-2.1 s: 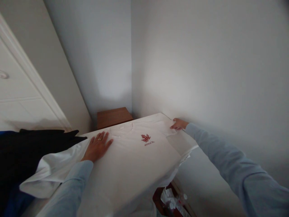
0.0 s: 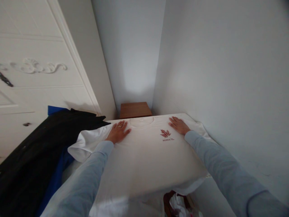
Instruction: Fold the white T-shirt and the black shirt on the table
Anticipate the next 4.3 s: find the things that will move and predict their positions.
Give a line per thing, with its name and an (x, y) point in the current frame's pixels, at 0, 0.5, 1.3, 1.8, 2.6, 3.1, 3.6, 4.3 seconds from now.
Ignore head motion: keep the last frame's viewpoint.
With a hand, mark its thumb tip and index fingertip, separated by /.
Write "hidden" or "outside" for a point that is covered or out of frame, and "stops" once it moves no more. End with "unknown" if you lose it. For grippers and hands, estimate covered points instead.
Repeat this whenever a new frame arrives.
white T-shirt with red leaf logo: (145, 168) (145, 168) (146, 165) (147, 159) (146, 161) (149, 165) (148, 171) (144, 175)
left hand: (129, 130)/(126, 122) (130, 130)/(126, 122) (132, 129)/(134, 128) (132, 121)/(132, 123) (131, 123)/(130, 120) (86, 140)/(85, 131) (72, 126)/(76, 129) (72, 127)/(71, 124)
right hand: (170, 123)/(170, 119) (170, 123)/(169, 118) (158, 124)/(153, 120) (153, 118)/(152, 120) (152, 120)/(150, 118) (179, 125)/(179, 122) (185, 125)/(185, 122) (121, 158)/(116, 145)

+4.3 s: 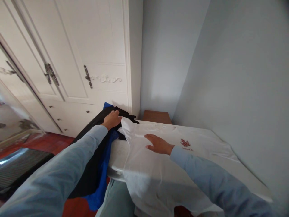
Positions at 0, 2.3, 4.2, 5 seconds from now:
white T-shirt with red leaf logo: (162, 168) (158, 169) (171, 162) (176, 157)
left hand: (121, 117)/(120, 115) (134, 140)/(138, 136) (191, 144)/(191, 138) unknown
right hand: (147, 147)/(143, 137) (160, 124)/(161, 121) (221, 149)/(222, 147) (212, 139)/(207, 135)

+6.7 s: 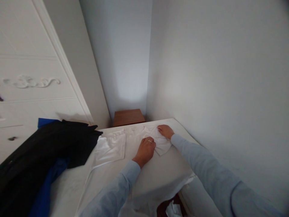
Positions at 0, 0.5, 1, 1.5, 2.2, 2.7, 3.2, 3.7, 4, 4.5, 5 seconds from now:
white T-shirt with red leaf logo: (143, 172) (143, 171) (142, 170) (144, 172) (146, 176) (138, 180) (136, 174) (134, 173) (133, 175) (128, 180) (137, 181)
left hand: (154, 146)/(155, 147) (157, 149)/(157, 149) (160, 153)/(158, 147) (158, 152)/(157, 145) (157, 150)/(154, 142) (119, 157)/(115, 148) (119, 151)/(117, 142) (118, 146)/(117, 138) (116, 145)/(115, 137) (106, 151)/(101, 141) (104, 186)/(101, 177)
right hand: (159, 130)/(157, 129) (161, 125)/(161, 126) (158, 125)/(157, 125) (156, 122)/(156, 121) (170, 165)/(165, 153) (156, 160)/(151, 151) (135, 135)/(136, 130) (135, 132)/(135, 127) (132, 134)/(133, 129) (137, 165)/(135, 154) (186, 179)/(180, 166)

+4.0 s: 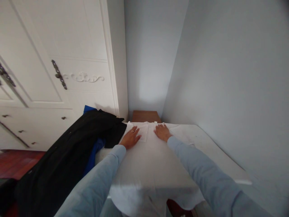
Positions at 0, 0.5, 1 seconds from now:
white T-shirt with red leaf logo: (154, 169) (152, 171) (160, 174)
left hand: (141, 137)/(140, 130) (135, 140)/(130, 131) (133, 168)/(129, 161)
right hand: (154, 131)/(155, 127) (161, 160)/(158, 149) (214, 187)/(207, 173)

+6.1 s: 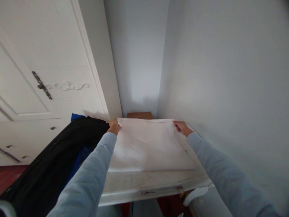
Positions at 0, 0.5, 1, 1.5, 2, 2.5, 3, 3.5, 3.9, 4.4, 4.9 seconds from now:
white T-shirt with red leaf logo: (149, 146) (146, 149) (145, 148) (145, 148) (143, 148) (146, 148) stops
left hand: (116, 112)/(119, 115) (117, 136)/(115, 134) (115, 136)/(113, 134) (126, 142)/(125, 134) (129, 146)/(129, 140) stops
right hand: (171, 120)/(176, 122) (171, 130)/(172, 129) (175, 127)/(172, 127) (167, 130)/(166, 126) (164, 135)/(164, 131) (133, 173)/(131, 171) (135, 172)/(132, 172) stops

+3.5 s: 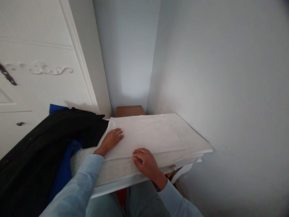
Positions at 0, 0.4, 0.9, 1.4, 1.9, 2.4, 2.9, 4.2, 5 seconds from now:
left hand: (123, 135)/(123, 133) (123, 135)/(123, 133) (123, 135)/(123, 133) (123, 135)/(123, 133) (124, 135)/(123, 133) (123, 135)/(123, 133) (124, 135)/(123, 133) (124, 135)/(123, 133) (119, 130)/(120, 131)
right hand: (134, 158)/(132, 159) (133, 158)/(132, 159) (133, 158)/(132, 158) (134, 158)/(132, 159) (134, 158)/(132, 159) (134, 158)/(132, 158) (137, 155)/(134, 154) (135, 158)/(133, 158) (137, 127)/(135, 122)

